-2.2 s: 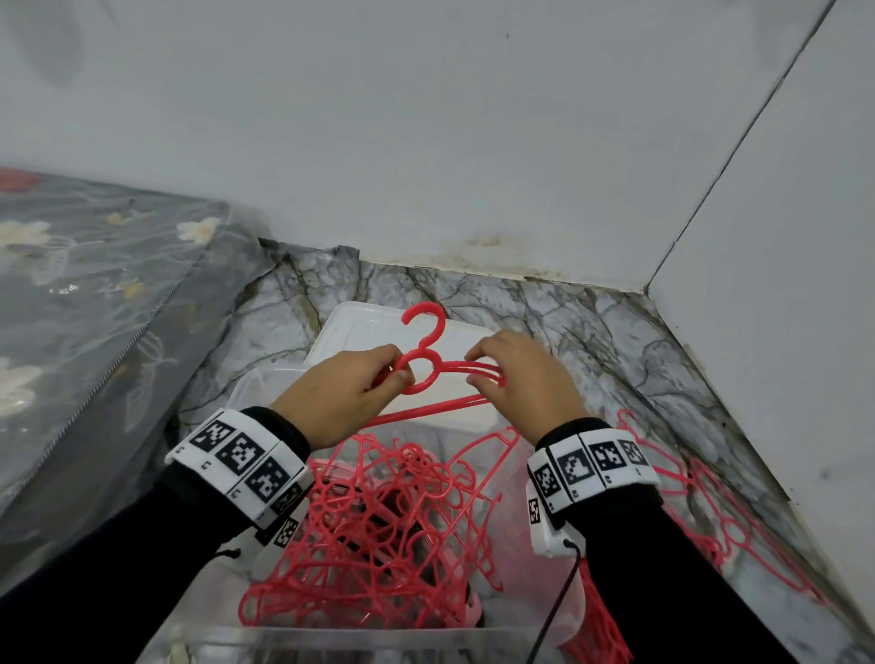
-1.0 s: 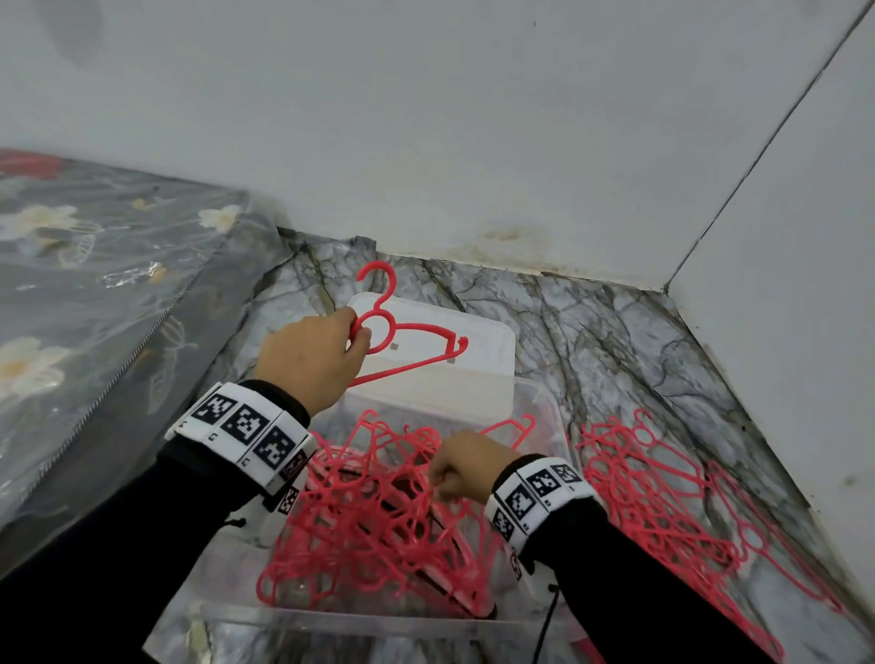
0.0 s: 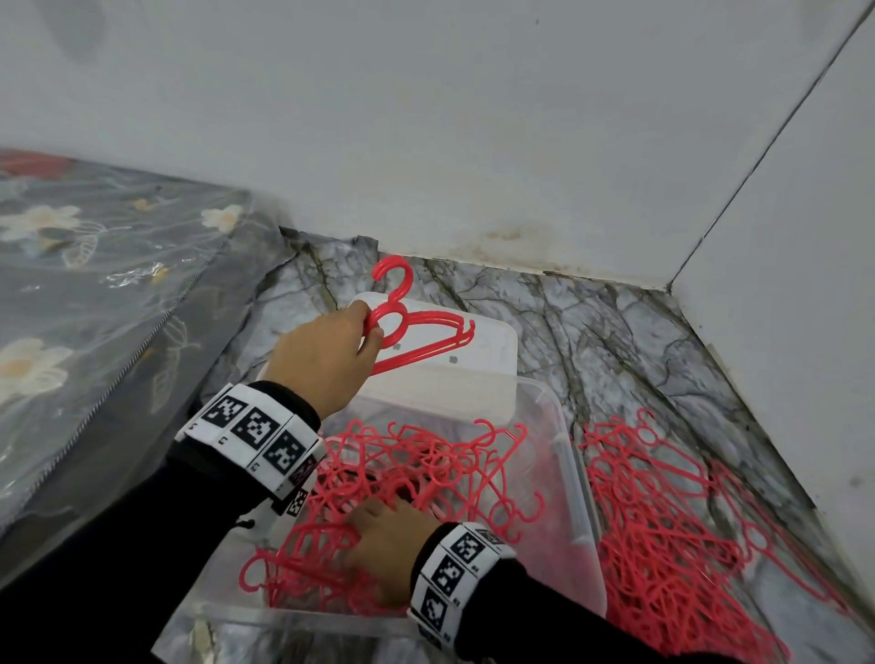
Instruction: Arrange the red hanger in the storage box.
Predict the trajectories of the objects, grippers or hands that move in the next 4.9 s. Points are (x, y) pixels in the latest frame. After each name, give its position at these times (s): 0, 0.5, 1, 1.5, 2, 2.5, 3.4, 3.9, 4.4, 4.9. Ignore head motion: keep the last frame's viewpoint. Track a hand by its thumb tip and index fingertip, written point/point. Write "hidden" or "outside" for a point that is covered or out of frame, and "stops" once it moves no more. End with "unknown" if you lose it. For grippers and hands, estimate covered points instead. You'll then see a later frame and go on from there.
bunch of red hangers: (388, 333) (380, 328) (387, 333) (391, 342) (428, 373) (440, 394) (406, 402) (398, 358) (402, 370) (378, 338)
red plastic hanger: hidden hidden (447, 459) (436, 457) (445, 406) (448, 403) (449, 411) (426, 373) (426, 387) (417, 389)
left hand: (379, 319)/(363, 329) (370, 314)/(353, 325) (377, 322)/(361, 331) (383, 329)/(367, 337) (450, 389)/(412, 373) (430, 399)/(407, 392) (402, 411)/(376, 398) (394, 357)/(373, 360) (404, 367)/(375, 374) (367, 325)/(348, 339)
right hand: (375, 585)/(351, 564) (432, 466)/(407, 483) (488, 445)/(476, 425) (462, 445)/(456, 449) (478, 387)/(474, 394) (507, 375)/(499, 378) (527, 390)/(520, 385) (533, 445)/(521, 431) (456, 414)/(455, 406) (473, 389)/(471, 388)

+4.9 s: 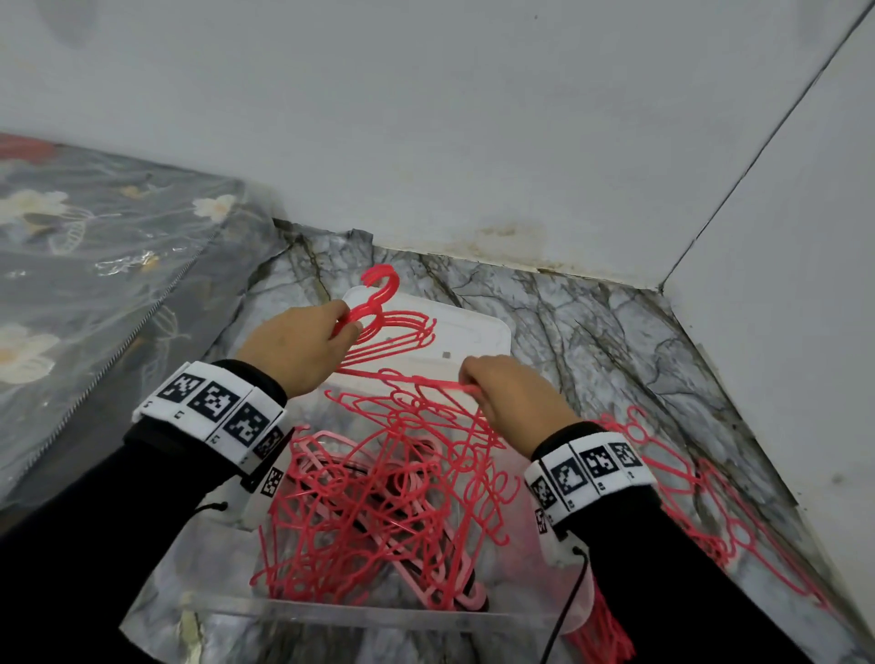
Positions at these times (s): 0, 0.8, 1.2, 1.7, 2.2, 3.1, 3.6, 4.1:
bunch of red hangers: (372, 330) (399, 350) (434, 334) (423, 334) (386, 304) (371, 313) (357, 267) (404, 335)
red plastic hanger: (410, 382) (426, 369) (442, 345) (432, 353) hidden hidden hidden hidden
red plastic hanger: hidden hidden hidden hidden (424, 409) (421, 404) (428, 331) (413, 374)
left hand: (361, 317)/(342, 331) (387, 384)/(380, 349) (425, 350)/(404, 344) (415, 341)/(381, 350) (376, 295)/(349, 303) (359, 299)/(342, 314) (351, 270)/(333, 269) (419, 354)/(393, 336)
right hand: (467, 382)/(464, 382) (453, 380)/(449, 381) (478, 336)/(474, 332) (463, 355)/(461, 352) (435, 455)/(427, 452) (452, 400)/(440, 392) (492, 340)/(475, 345) (473, 372)/(458, 376)

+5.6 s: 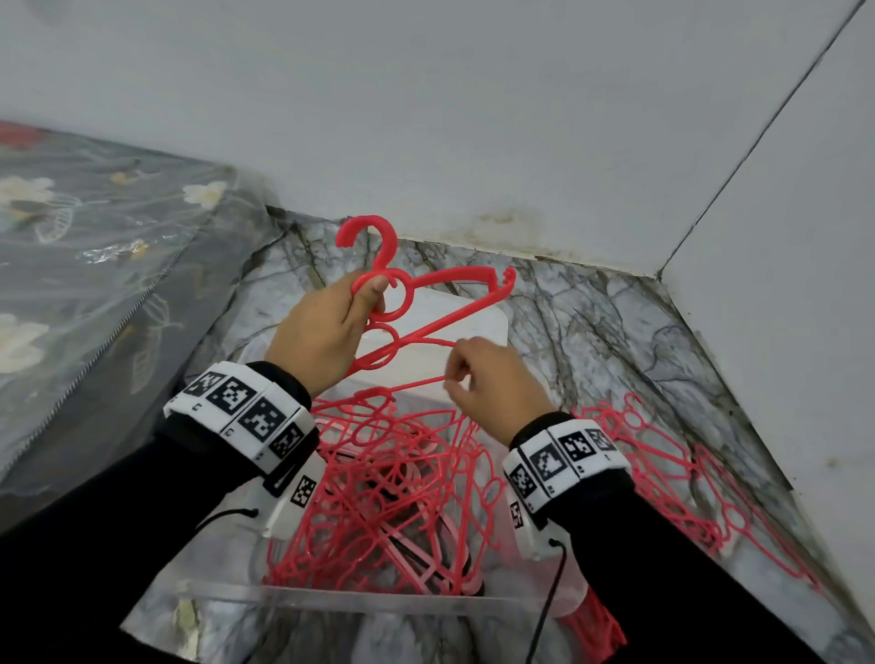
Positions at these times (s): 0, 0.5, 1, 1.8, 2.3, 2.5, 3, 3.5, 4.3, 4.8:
bunch of red hangers: (390, 304) (381, 299) (372, 307) (386, 343) (394, 336) (400, 341) (383, 345) (371, 343) (357, 359) (343, 375)
red plastic hanger: (383, 356) (375, 354) (363, 362) hidden hidden hidden hidden hidden hidden hidden
red plastic hanger: hidden (362, 434) (400, 399) (448, 382) (418, 367) (412, 360) hidden hidden hidden hidden
red plastic hanger: hidden hidden hidden hidden hidden hidden (467, 461) (463, 455) (455, 452) (460, 433)
left hand: (380, 275)/(376, 315) (372, 273)/(367, 315) (370, 281)/(360, 303) (400, 325)/(366, 350) (425, 340)/(378, 348) (418, 343)/(378, 351) (383, 318)/(362, 321) (370, 315)/(354, 306) (358, 330)/(341, 335) (337, 347)/(320, 357)
right hand: (448, 378)/(447, 373) (382, 434)/(382, 423) (419, 389)/(416, 386) (476, 369)/(467, 365) (443, 356)/(437, 354) (432, 352)/(427, 348) (495, 401)/(502, 390) (491, 404)/(471, 408) (476, 398)/(462, 404) (475, 389)/(466, 382)

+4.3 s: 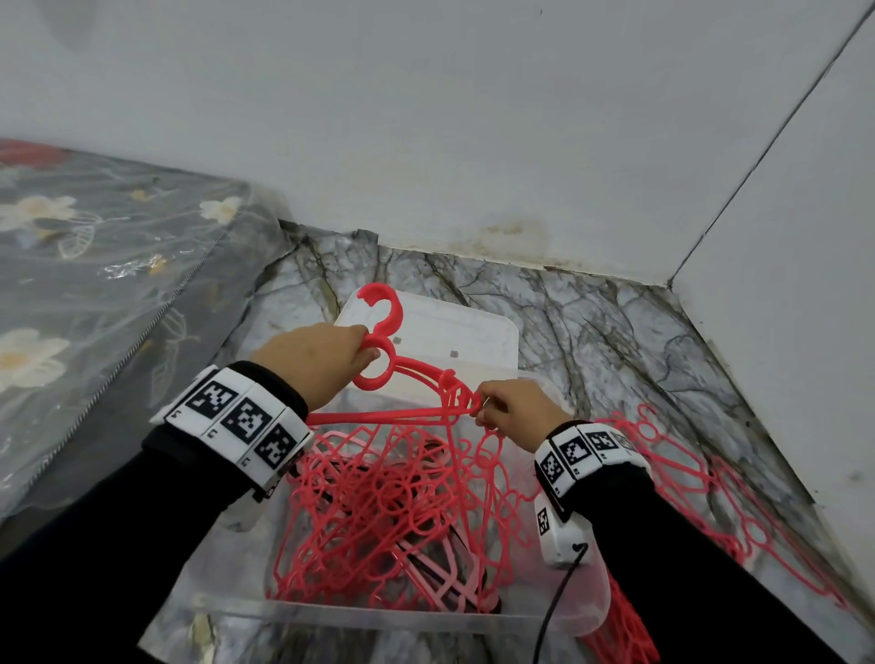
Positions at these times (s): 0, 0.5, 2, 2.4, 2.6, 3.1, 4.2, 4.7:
bunch of red hangers: (375, 372) (360, 388) (396, 332) (387, 303) (334, 275) (393, 313) (380, 309) (369, 299)
red plastic hanger: (472, 465) (476, 445) (443, 374) (471, 362) (485, 346) (459, 351) hidden hidden
left hand: (376, 343)/(359, 348) (355, 360)/(338, 371) (409, 332)/(378, 337) (401, 299)/(378, 312) (340, 254)/(325, 272) (412, 305)/(389, 323) (385, 299)/(343, 319) (377, 288)/(331, 311)
right hand: (491, 411)/(477, 416) (490, 401)/(482, 395) (499, 359)/(501, 356) (492, 348)/(487, 348) (512, 336)/(507, 332) (443, 346)/(448, 344) (367, 433)/(377, 410) (358, 438)/(350, 435)

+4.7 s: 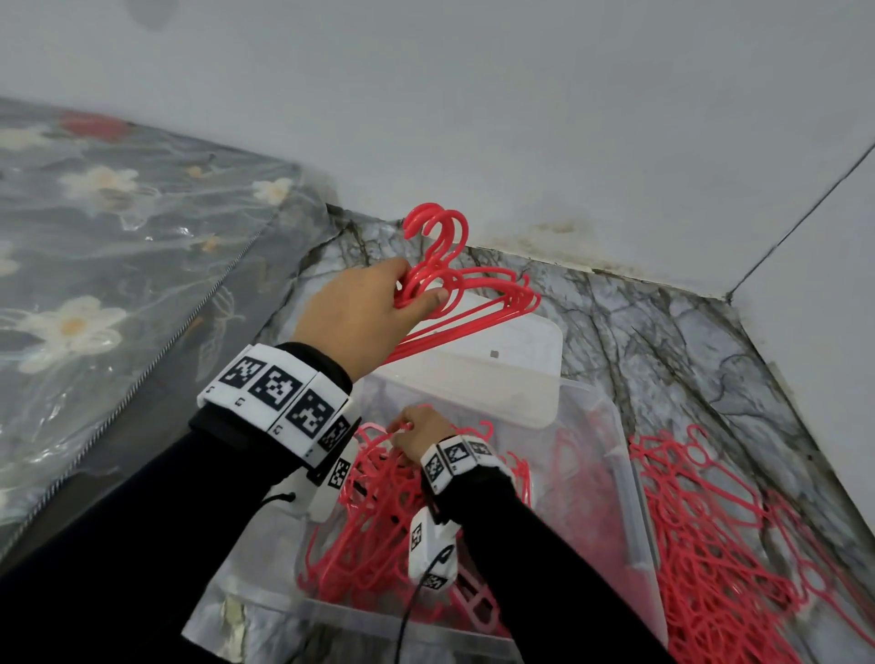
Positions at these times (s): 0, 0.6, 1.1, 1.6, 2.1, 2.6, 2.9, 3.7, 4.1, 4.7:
bunch of red hangers: (435, 297) (444, 303) (451, 311) (497, 350) (484, 330) (474, 335) (474, 330) (494, 334) (511, 339) (430, 262)
red plastic hanger: hidden (463, 482) (502, 394) (502, 381) hidden hidden hidden hidden hidden hidden
red plastic hanger: hidden hidden hidden (489, 422) (494, 389) (502, 383) (508, 374) (496, 391) (491, 390) (637, 300)
left hand: (445, 285)/(395, 307) (451, 292)/(401, 310) (467, 310)/(409, 321) (502, 346)/(456, 356) (485, 309)/(453, 336) (483, 312)/(447, 338) (480, 308)/(441, 337) (497, 321)/(456, 347) (520, 340)/(470, 360) (436, 245)/(413, 277)
right hand: (400, 436)/(391, 431) (541, 452)/(522, 461) (596, 386)/(577, 386) (574, 404)/(560, 405) (493, 417)/(487, 398) (501, 400)/(494, 401) (519, 382)/(509, 385) (464, 395)/(477, 391) (472, 385)/(480, 397) (622, 298)/(645, 293)

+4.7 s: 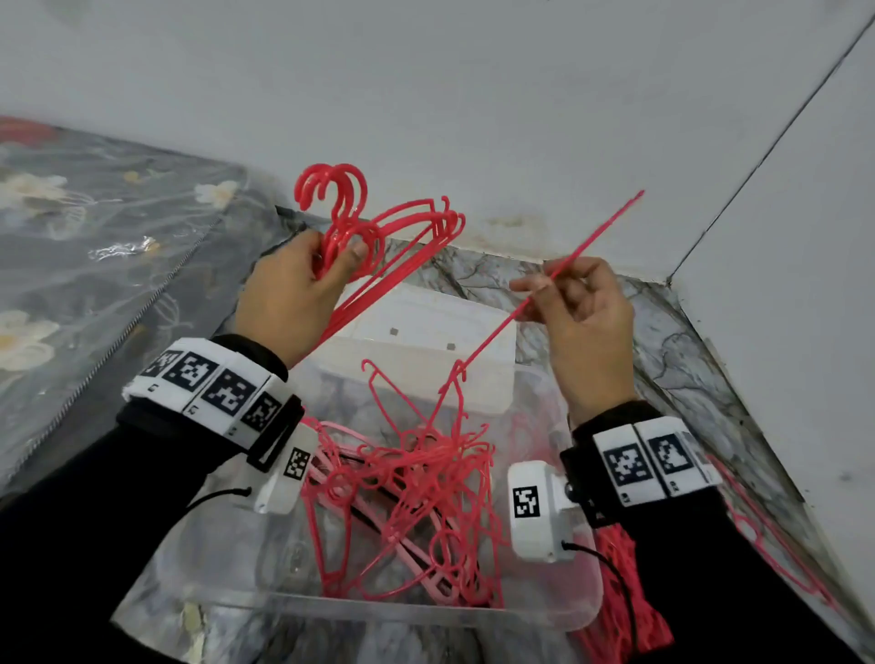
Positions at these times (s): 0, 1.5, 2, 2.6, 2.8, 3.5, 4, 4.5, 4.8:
bunch of red hangers: (358, 255) (421, 347) (397, 328) (384, 330) (372, 306) (426, 340) (413, 333) (409, 331) (393, 321)
red plastic hanger: (547, 281) (438, 360) hidden hidden hidden hidden hidden hidden hidden
red plastic hanger: hidden hidden (461, 420) (457, 398) (473, 365) (433, 388) (417, 390) (416, 391) (411, 386)
left hand: (361, 238)/(344, 270) (429, 356)/(382, 345) (387, 319)/(362, 325) (377, 325)/(360, 326) (379, 300)/(344, 309) (452, 392)/(403, 351) (420, 333)/(381, 339) (416, 336)/(378, 337) (407, 330)/(367, 322)
right hand: (535, 280)/(552, 274) (446, 342)/(446, 334) (473, 423)/(480, 403) (458, 360)/(466, 366) (482, 330)/(484, 326) (444, 358)/(445, 354) (448, 391)/(463, 393) (470, 388)/(449, 387) (473, 386)/(455, 389)

